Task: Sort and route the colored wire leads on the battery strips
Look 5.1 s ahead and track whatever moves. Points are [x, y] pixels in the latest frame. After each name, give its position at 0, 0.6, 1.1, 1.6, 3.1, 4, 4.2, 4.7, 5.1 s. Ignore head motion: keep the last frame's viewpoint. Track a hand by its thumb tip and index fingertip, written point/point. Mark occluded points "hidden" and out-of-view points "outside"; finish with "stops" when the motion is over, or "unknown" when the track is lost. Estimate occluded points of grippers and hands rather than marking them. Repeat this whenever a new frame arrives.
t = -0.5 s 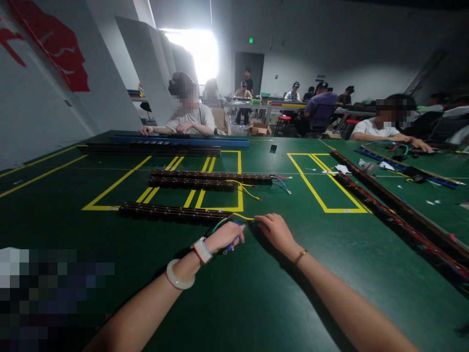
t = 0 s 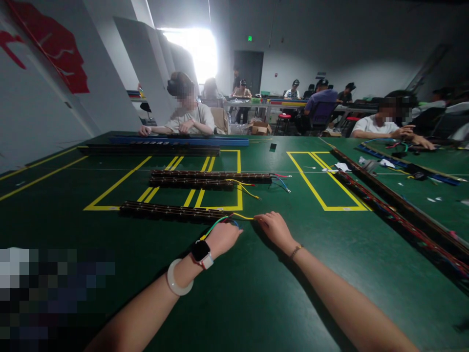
left hand: [245, 233]/[238, 241] [228, 229]/[221, 233] [244, 232]/[237, 241] [248, 234]/[246, 235] [248, 219]/[250, 228] [248, 221]/[252, 226] [248, 220]/[251, 226] [244, 219]/[247, 224] [248, 225]/[254, 225]
right hand: [259, 221]/[255, 219] [259, 221]/[256, 220] [256, 222]/[255, 223] [255, 228]/[254, 226] [259, 236]/[267, 245] [255, 235]/[247, 230] [251, 243]/[241, 241] [245, 239]/[242, 237] [220, 211]/[222, 210]

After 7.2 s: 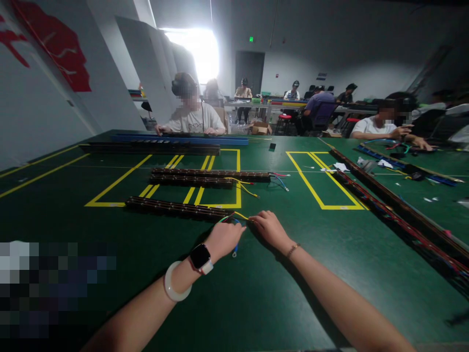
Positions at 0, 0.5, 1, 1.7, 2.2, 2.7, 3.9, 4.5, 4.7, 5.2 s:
left hand: [249, 231]/[239, 236] [239, 225]/[233, 235] [244, 231]/[239, 235] [250, 217]/[254, 223] [248, 222]/[250, 226] [245, 217]/[247, 224] [247, 219]/[248, 226] [245, 220]/[249, 224] [245, 220]/[249, 224] [242, 218]/[245, 223]
right hand: [256, 222]/[249, 220] [256, 222]/[253, 221] [248, 233]/[252, 223] [254, 233]/[247, 225] [248, 233]/[246, 229] [246, 249]/[245, 249] [265, 211]/[263, 210] [258, 222]/[255, 218] [248, 247]/[239, 243] [239, 243]/[237, 241]

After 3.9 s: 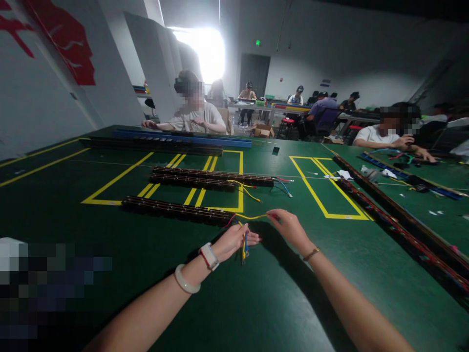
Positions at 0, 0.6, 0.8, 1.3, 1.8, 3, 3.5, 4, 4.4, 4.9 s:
right hand: [269, 218]/[267, 216] [261, 229]/[259, 225] [250, 256]/[242, 250] [241, 250]/[239, 248] [207, 209]/[211, 210] [256, 221]/[255, 216] [258, 223]/[257, 222] [258, 224]/[257, 223] [258, 224]/[257, 224] [248, 234]/[253, 229]

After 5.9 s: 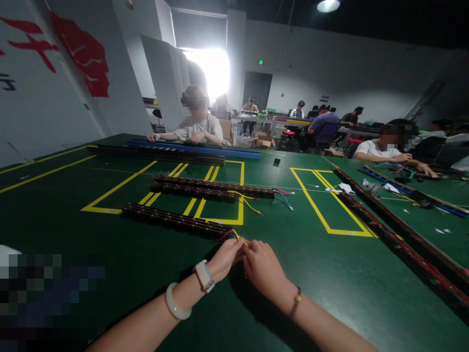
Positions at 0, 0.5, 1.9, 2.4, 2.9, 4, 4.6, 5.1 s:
left hand: [248, 241]/[250, 244] [246, 240]/[251, 243] [245, 238]/[247, 246] [246, 239]/[247, 247] [246, 241]/[248, 246] [246, 244]/[250, 241] [248, 245]/[251, 231] [247, 240]/[249, 250]
right hand: [246, 257]/[242, 249] [254, 259]/[259, 265] unknown

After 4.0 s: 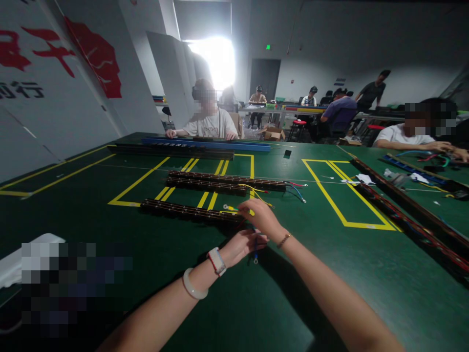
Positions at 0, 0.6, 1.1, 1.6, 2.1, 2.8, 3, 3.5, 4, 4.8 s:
dark battery strip with yellow, green and blue leads: [193, 213] [193, 213] [193, 214] [195, 214] [194, 215] [192, 215] [191, 214] [201, 196] [205, 190] [205, 190]
left hand: [259, 235]/[262, 233] [261, 237]/[263, 223] [260, 232]/[262, 241] [258, 242]/[247, 246] [234, 241]/[231, 244] [215, 227]/[219, 222] [215, 227]/[219, 223] [215, 226]/[217, 224] stops
right hand: [239, 214]/[238, 211] [226, 221]/[222, 212] [266, 227]/[264, 223] [270, 223]/[272, 223] [259, 220]/[260, 215] [237, 232]/[236, 219] [228, 226]/[237, 218] [229, 200]/[237, 195] [268, 198]/[272, 186] unknown

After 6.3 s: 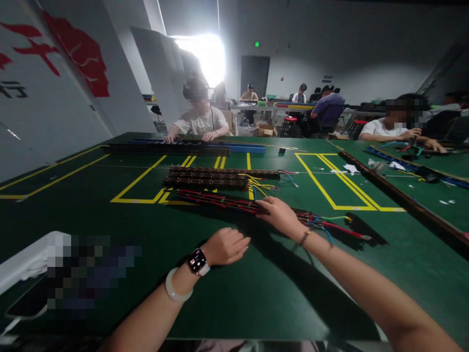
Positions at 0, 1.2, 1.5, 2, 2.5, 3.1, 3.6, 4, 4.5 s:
dark battery strip with red and blue wiring: [242, 206] [187, 215] [191, 213] [205, 206] [201, 200] [201, 198] [203, 199] stops
left hand: [244, 248]/[249, 241] [250, 236]/[252, 237] [255, 231]/[255, 235] [259, 221]/[266, 224] [259, 215]/[267, 218] [265, 220]/[268, 222] [268, 223]/[272, 227] [267, 226]/[268, 229] [265, 223]/[267, 234]
right hand: [258, 216]/[257, 202] [249, 208]/[246, 203] [251, 217]/[248, 207] [260, 206]/[255, 198] [261, 212]/[271, 218] [264, 225]/[265, 228] [265, 227]/[272, 228] [266, 226]/[272, 225] [268, 210]/[264, 210]

